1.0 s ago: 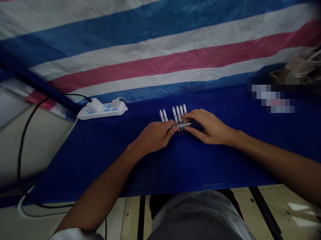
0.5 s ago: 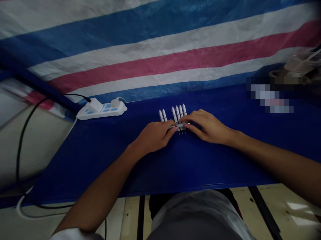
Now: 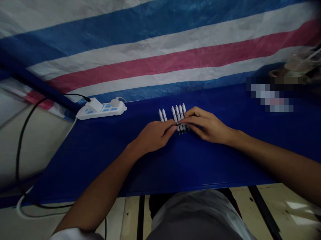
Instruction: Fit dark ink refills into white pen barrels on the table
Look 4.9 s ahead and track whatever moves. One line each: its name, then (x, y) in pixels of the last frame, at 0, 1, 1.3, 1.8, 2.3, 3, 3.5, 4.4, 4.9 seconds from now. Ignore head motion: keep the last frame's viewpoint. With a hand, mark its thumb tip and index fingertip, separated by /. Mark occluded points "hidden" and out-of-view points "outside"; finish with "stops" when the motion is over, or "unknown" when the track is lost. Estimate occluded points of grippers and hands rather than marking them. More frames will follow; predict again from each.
white pen with grey grip: (178, 124) (179, 122) (179, 122) (179, 123) (179, 122) (171, 113) (175, 122) (178, 125) (176, 122)
left hand: (176, 127)/(174, 132) (174, 124)/(171, 129) (174, 124)/(172, 129) (175, 125)/(175, 129) (176, 124)/(179, 123) (166, 117)/(166, 116) (176, 124)/(178, 121) (177, 126)/(179, 125) (175, 124)/(177, 123)
right hand: (188, 126)/(178, 126) (186, 123)/(184, 122) (186, 122)/(186, 124) (187, 125)/(185, 127) (187, 123)/(183, 122) (193, 106)/(194, 112) (186, 118)/(190, 127) (187, 127)/(183, 129) (188, 123)/(186, 124)

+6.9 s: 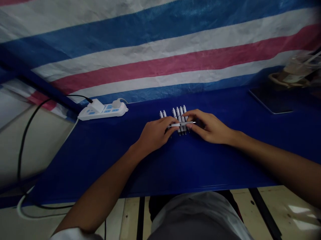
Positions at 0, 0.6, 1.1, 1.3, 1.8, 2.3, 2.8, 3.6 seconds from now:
white pen with grey grip: (181, 124) (179, 125) (170, 116) (165, 116) (169, 118) (172, 121) stops
left hand: (178, 127)/(178, 124) (180, 128)/(180, 124) (165, 107)/(157, 96) (161, 106)/(155, 94) (162, 108)/(160, 98) (164, 120)/(174, 117) (166, 126)/(176, 123) (165, 122)/(170, 117)
right hand: (187, 124)/(181, 118) (187, 125)/(193, 133) (183, 133)/(187, 137) (185, 128)/(183, 129) (182, 145)/(172, 130) (178, 137)/(171, 133) (177, 137)/(172, 133) (202, 106)/(203, 94)

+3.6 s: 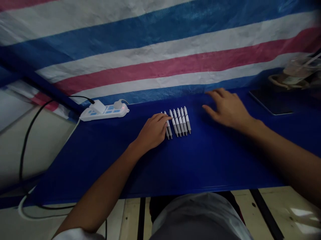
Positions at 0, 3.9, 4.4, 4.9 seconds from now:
clear plastic drink cup in cardboard holder: (294, 73) (189, 221) (189, 216) (190, 210)
right hand: (203, 107)/(203, 96) outside/(171, 211) unknown

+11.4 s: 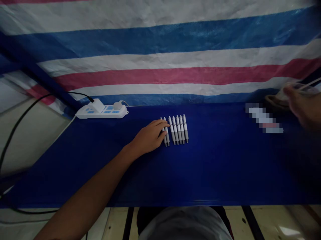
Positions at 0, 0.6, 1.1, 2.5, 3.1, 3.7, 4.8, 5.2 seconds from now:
white pen with grey grip: (167, 133) (167, 133) (167, 127) (180, 132) (178, 131) (168, 124) (164, 122) (167, 124)
clear plastic drink cup in cardboard holder: (286, 97) (293, 95) stops
left hand: (165, 131)/(170, 126) (165, 130)/(169, 124) (163, 130)/(168, 120) (174, 133)/(173, 136) (175, 133)/(175, 134) (167, 125)/(169, 128) (164, 123)/(164, 121) (167, 126)/(168, 124)
right hand: (272, 91)/outside (169, 151)/(166, 137) (168, 135)/(164, 131) (184, 133)/(179, 128) (183, 134)/(179, 133) (197, 116)/(197, 116) (192, 118)/(191, 122) (189, 121)/(189, 125)

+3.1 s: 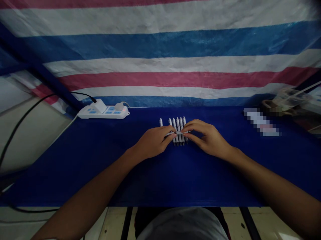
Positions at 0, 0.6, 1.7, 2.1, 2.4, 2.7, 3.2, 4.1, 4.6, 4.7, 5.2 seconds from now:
white pen with grey grip: (179, 133) (168, 125) (165, 123) (168, 126) (175, 132) (172, 129) (178, 132) stops
left hand: (175, 134)/(175, 136) (167, 126)/(170, 130) (165, 125)/(164, 123) (168, 128)/(169, 126) (173, 133)/(179, 130) (170, 130)/(176, 128) (175, 134)/(177, 132) stops
right hand: (183, 135)/(179, 134) (196, 119)/(196, 119) (192, 121)/(191, 124) (189, 123)/(189, 128) (184, 130)/(183, 134) (188, 128)/(184, 127) (183, 136)/(177, 136) (185, 132)/(179, 124) (183, 135)/(177, 126) (183, 136)/(177, 127) (184, 129)/(176, 129)

